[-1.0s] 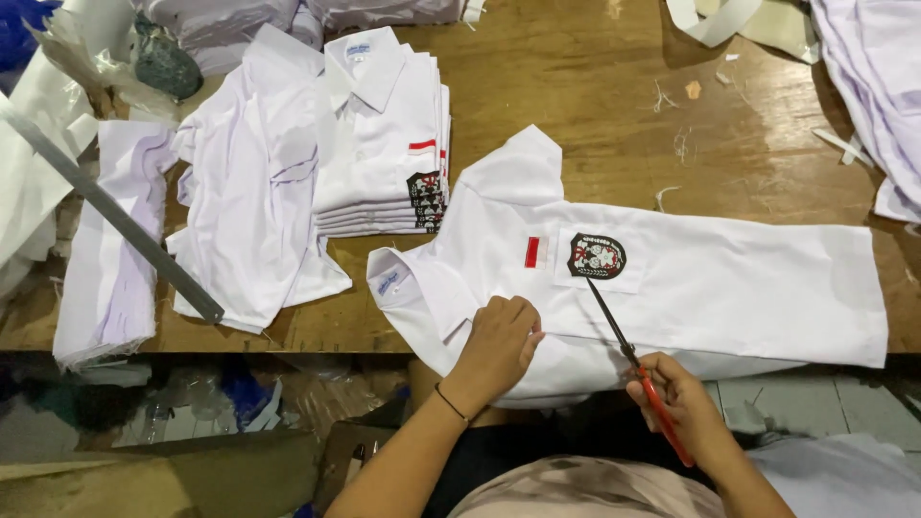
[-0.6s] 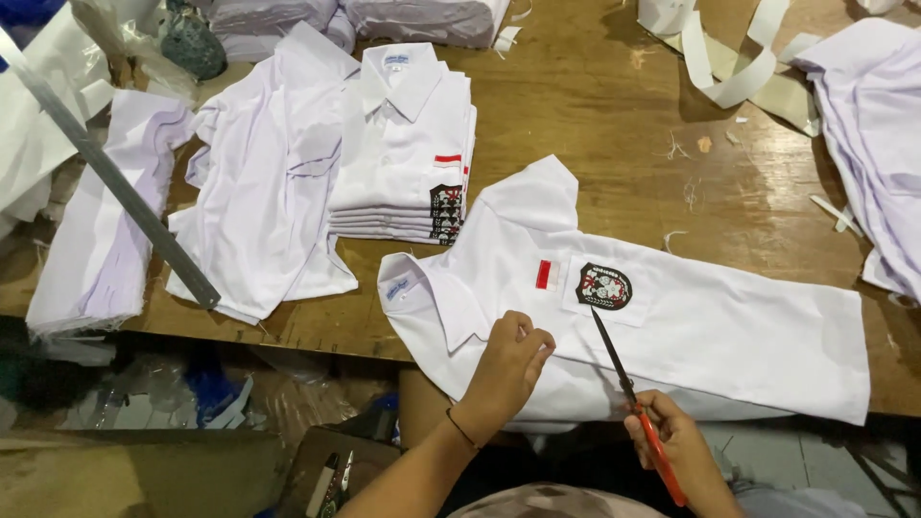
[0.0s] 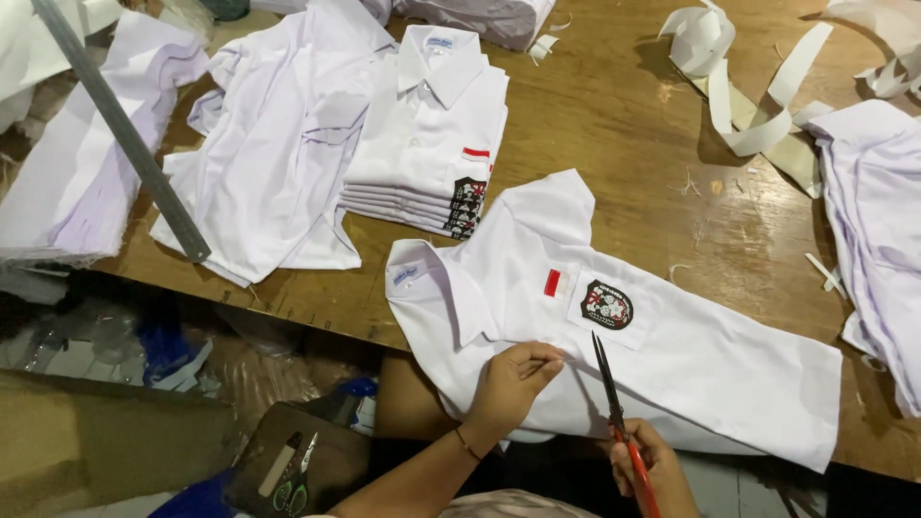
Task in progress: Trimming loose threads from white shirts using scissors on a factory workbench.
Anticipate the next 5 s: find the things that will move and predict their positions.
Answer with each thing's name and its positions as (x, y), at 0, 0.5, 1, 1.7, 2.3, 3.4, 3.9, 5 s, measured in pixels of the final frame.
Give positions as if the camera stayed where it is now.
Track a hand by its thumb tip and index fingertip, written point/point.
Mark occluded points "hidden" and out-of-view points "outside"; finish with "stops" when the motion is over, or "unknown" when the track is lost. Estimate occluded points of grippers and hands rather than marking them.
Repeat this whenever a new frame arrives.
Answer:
red-handled scissors: (617, 423) (633, 443) (641, 414) (609, 382) (608, 375) (661, 413) (652, 412) (675, 421)
white short-sleeved shirt with badge: (593, 340) (585, 335) (577, 337) (572, 338) (569, 337) (578, 337) (599, 338) (605, 340)
left hand: (560, 364)/(561, 361) (536, 356)/(530, 347) (535, 364)/(532, 345) (534, 366)/(530, 340) (534, 366)/(533, 344) (546, 350)/(547, 334) (587, 337)/(597, 322) (569, 326)/(588, 318)
right hand: (614, 442)/(609, 440) (627, 466)/(628, 439) (648, 424)/(659, 448) (615, 376)/(602, 416) (620, 365)/(606, 406) (656, 456)/(681, 410) (653, 448)/(678, 420) (663, 457)/(681, 425)

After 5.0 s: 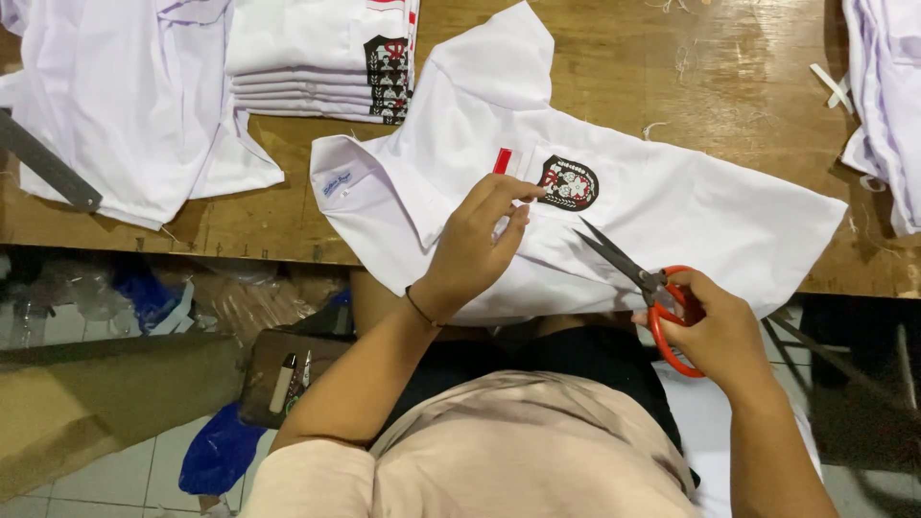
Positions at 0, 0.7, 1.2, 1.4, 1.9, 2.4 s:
red-handled scissors: (653, 288) (675, 306) (687, 324) (678, 351) (661, 353) (636, 349)
white short-sleeved shirt with badge: (564, 219) (569, 217) (576, 217) (579, 216) stops
left hand: (521, 209)/(542, 195) (559, 280)/(551, 266) (593, 279)/(590, 271) (603, 267)/(588, 273) (610, 255)/(597, 267) (606, 256)/(597, 268)
right hand: (641, 326)/(660, 291) (657, 338)/(678, 313) (668, 358)/(686, 332) (670, 376)/(675, 350) (692, 363)/(659, 403) (664, 352)/(612, 376)

